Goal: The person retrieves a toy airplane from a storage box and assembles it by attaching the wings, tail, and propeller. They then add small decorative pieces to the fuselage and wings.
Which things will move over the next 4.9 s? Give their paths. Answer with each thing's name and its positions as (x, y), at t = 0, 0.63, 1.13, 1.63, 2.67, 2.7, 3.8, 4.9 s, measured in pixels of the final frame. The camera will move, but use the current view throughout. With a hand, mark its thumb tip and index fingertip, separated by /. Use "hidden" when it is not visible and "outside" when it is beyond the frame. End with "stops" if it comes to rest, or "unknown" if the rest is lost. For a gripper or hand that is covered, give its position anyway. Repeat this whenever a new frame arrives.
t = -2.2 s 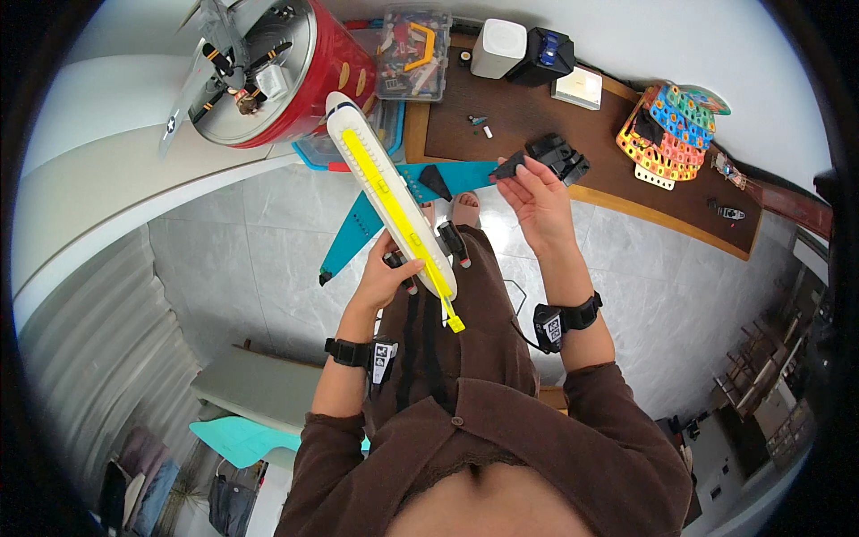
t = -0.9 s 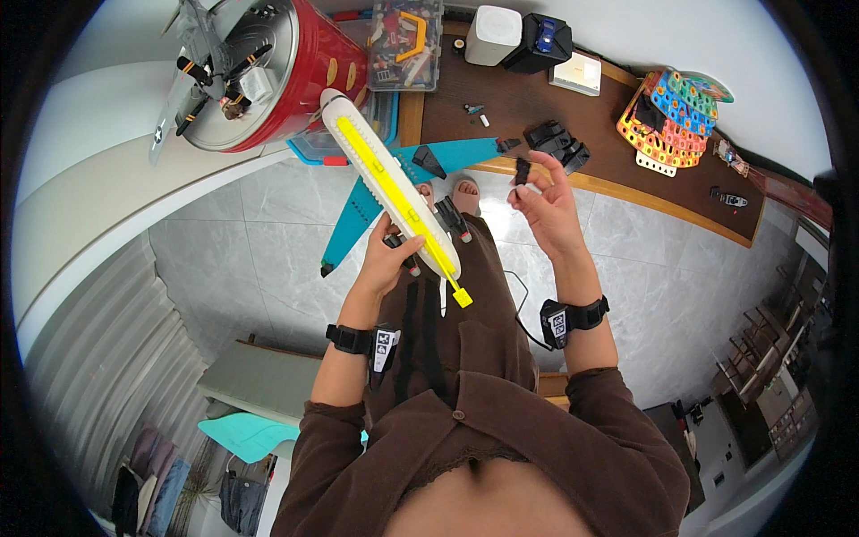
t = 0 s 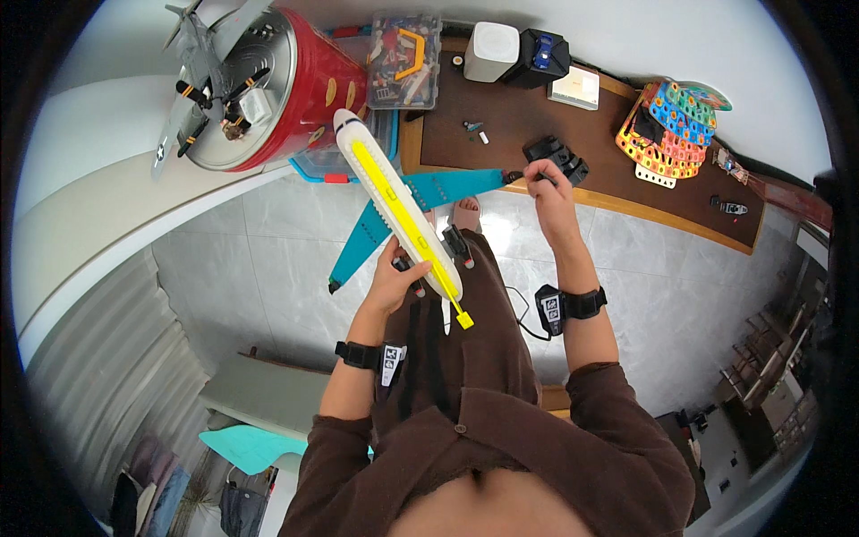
white, teal and yellow toy airplane: (399, 208) (394, 222) (373, 231) (369, 220) (375, 231) (375, 231) (410, 229) (412, 219)
black wedge plate with red stud: (536, 176) (503, 136) hidden hidden (504, 142) stops
small grey and teal landing gear: (472, 128) (472, 128) hidden hidden (427, 228) (427, 230) (427, 245) (437, 235)
left hand: (430, 265)/(409, 227) (422, 264)/(407, 241) (399, 279)/(395, 254) (392, 271)/(386, 246) (377, 251)/(395, 238) (378, 250)/(396, 238) (406, 240)/(426, 235) (415, 232)/(435, 227)
right hand: (529, 184)/(528, 181) (498, 138)/(508, 133) (462, 127)/(462, 116) (466, 128)/(461, 120) (434, 235)/(432, 228) (433, 238)/(433, 232) (435, 254)/(436, 253) (443, 238)/(447, 232)

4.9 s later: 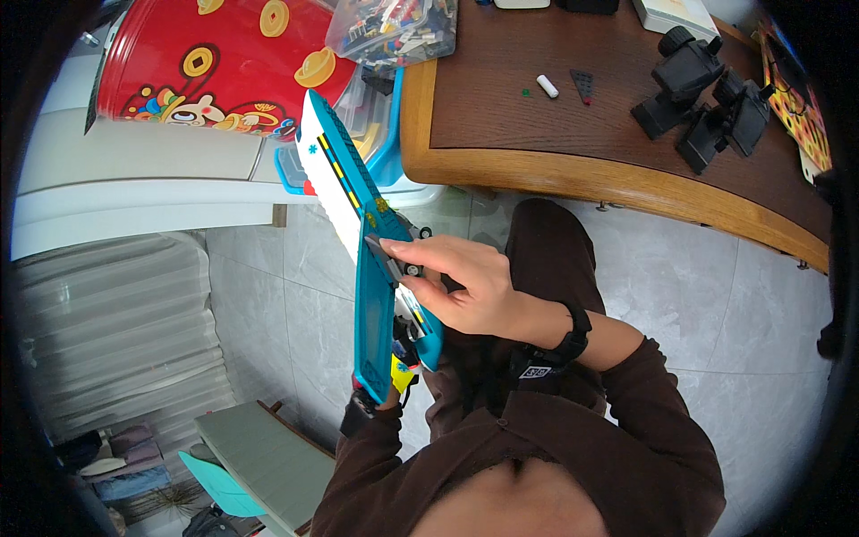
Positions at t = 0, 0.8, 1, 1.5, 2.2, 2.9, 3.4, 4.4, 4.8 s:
white, teal and yellow toy airplane: (372, 235) (382, 225) (382, 223) (380, 227) (378, 237) (372, 239) (349, 272) (363, 302) (366, 300)
small grey and teal landing gear: (392, 264) (400, 250) (399, 249) (397, 251) (389, 268) (378, 268) (393, 286) (396, 331) (408, 324)
left hand: (384, 269)/(424, 260) (393, 261)/(433, 252) (396, 261)/(434, 253) (396, 262)/(434, 254) (395, 264)/(429, 258) (395, 265)/(426, 258) (382, 268)/(410, 257) (414, 280)/(432, 268) (424, 283)/(445, 275)
right hand: (412, 276)/(399, 247) (423, 272)/(418, 254) (425, 272)/(423, 261) (424, 271)/(421, 264) (417, 286)/(415, 283) (405, 303)/(394, 277) (395, 304)/(391, 268) (409, 334)/(400, 311) (420, 327)/(413, 312)

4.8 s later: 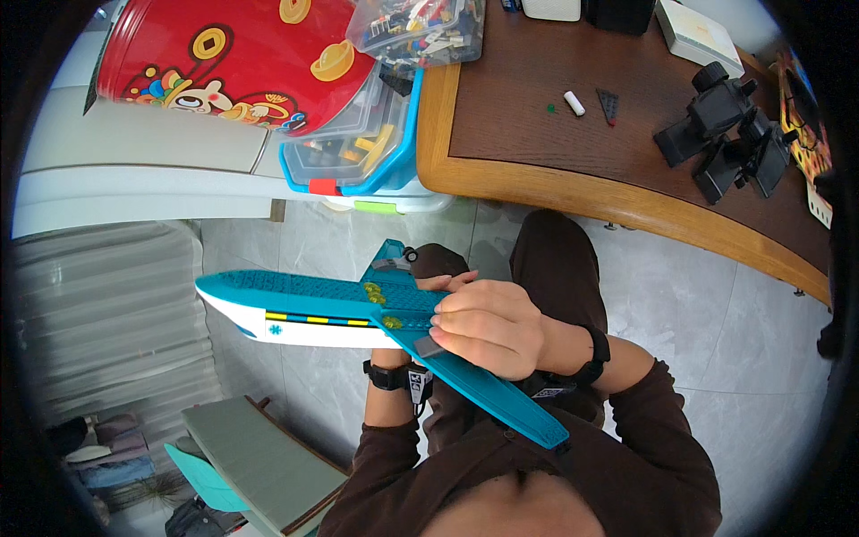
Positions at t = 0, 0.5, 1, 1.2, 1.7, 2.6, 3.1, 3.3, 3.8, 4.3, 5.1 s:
white, teal and yellow toy airplane: (376, 311) (345, 327) (370, 313) (380, 310) (391, 272) (402, 259) (399, 235) (407, 213) (417, 322) (426, 313) (413, 295)
small grey and teal landing gear: (429, 345) (371, 376) (350, 370) (346, 359) (332, 311) (351, 297) (329, 286) (306, 285) hidden hidden hidden
left hand: (437, 297)/(458, 289) (391, 337)/(405, 304) (396, 330)/(431, 351) (397, 340)/(431, 359) (361, 304)/(371, 295) (347, 287)/(344, 276) (297, 337)/(297, 286) (279, 367)/(319, 331) (305, 302)/(373, 267) (312, 306)/(380, 250) (332, 294)/(391, 236)
right hand: (442, 348)/(437, 334) (464, 281)/(456, 255) (408, 281)/(410, 285) (429, 297)/(434, 309) (443, 290)/(449, 292) (450, 294)/(467, 290) (439, 295)/(461, 285) (437, 283)/(446, 261) (438, 285)/(422, 277) (468, 269)/(445, 271) (589, 124)/(591, 91)

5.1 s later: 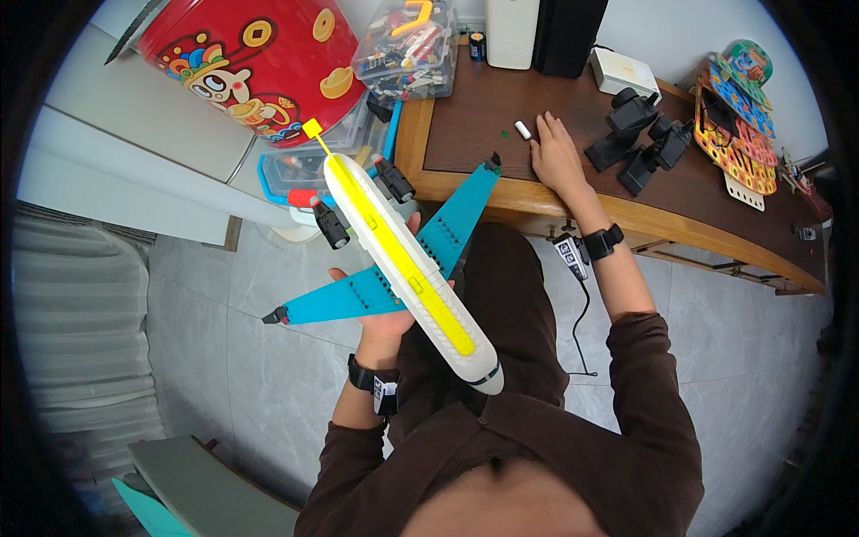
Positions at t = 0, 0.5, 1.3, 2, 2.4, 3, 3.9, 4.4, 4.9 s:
black wedge plate with red stud: (552, 136) (552, 141) (536, 170) (458, 232) (455, 231) (453, 225) (453, 233) (467, 228) (445, 240)
right hand: (540, 141)/(543, 116) (551, 145)/(548, 127) (541, 168)/(536, 160) (462, 232)/(465, 210) (463, 230)/(476, 202) (464, 229)/(476, 198) (459, 234)/(455, 221) (471, 227)/(469, 210) (443, 247)/(449, 225)

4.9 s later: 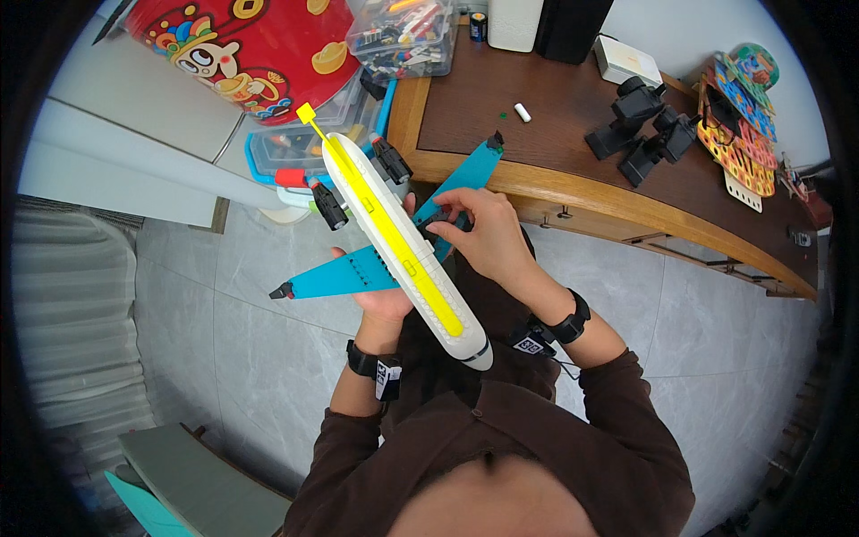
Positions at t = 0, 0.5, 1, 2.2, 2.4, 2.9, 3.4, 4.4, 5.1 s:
white, teal and yellow toy airplane: (404, 247) (402, 250) (406, 251) (389, 256) (362, 279) (339, 309) (372, 260) (440, 214) (420, 198)
black wedge plate with red stud: (438, 222) (450, 204) (439, 212) (454, 132) (421, 98) (389, 92) (516, 124) (595, 201) (575, 165)
black wedge plate: (373, 86) (373, 86) (373, 86) (373, 86) (373, 86) (409, 92) (474, 108) (562, 192) (545, 156)
left hand: (323, 250)/(382, 197) (325, 253)/(381, 198) (328, 254)/(384, 199) (317, 262)/(370, 210) (300, 293)/(338, 237) (285, 328)/(309, 273) (303, 271)/(351, 212) (357, 198)/(420, 151) (347, 187)/(406, 146)
right hand: (436, 229)/(442, 206) (457, 202)/(465, 180) (442, 214)/(451, 193) (471, 143)/(455, 127) (412, 108)/(416, 100) (389, 101)/(399, 94) (478, 118)/(470, 118) (560, 183)/(561, 167) (551, 149)/(547, 146)

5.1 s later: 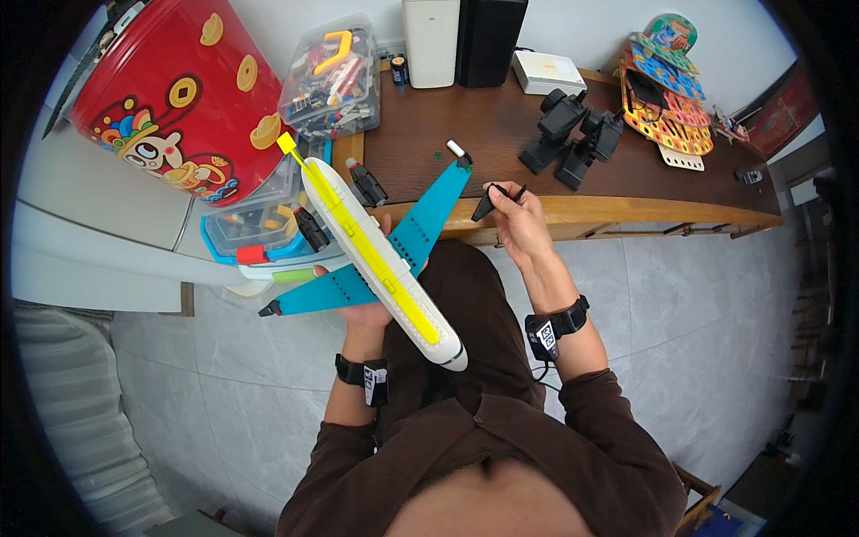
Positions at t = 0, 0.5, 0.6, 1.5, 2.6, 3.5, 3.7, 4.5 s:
white, teal and yellow toy airplane: (380, 263) (372, 261) (371, 259) (386, 265) (383, 268) (409, 235) (416, 236) (409, 233)
black wedge plate with red stud: (518, 195) (503, 169) (499, 168) (499, 174) (493, 174) (466, 269) (470, 269) (463, 270)
black wedge plate: (487, 201) (472, 177) (357, 216) stops
left hand: (310, 268)/(356, 215) (305, 265)/(346, 217) (306, 263)/(345, 216) (310, 272)/(376, 219) (312, 271)/(366, 222) (296, 273)/(321, 241) (281, 265)/(300, 244) (260, 266)/(279, 244)
right hand: (492, 185)/(487, 183) (480, 171)/(487, 169) (485, 166)/(494, 163) (476, 166)/(477, 181) (469, 169)/(468, 181) (432, 290)/(432, 263) (434, 287)/(440, 261) (427, 289)/(429, 260)

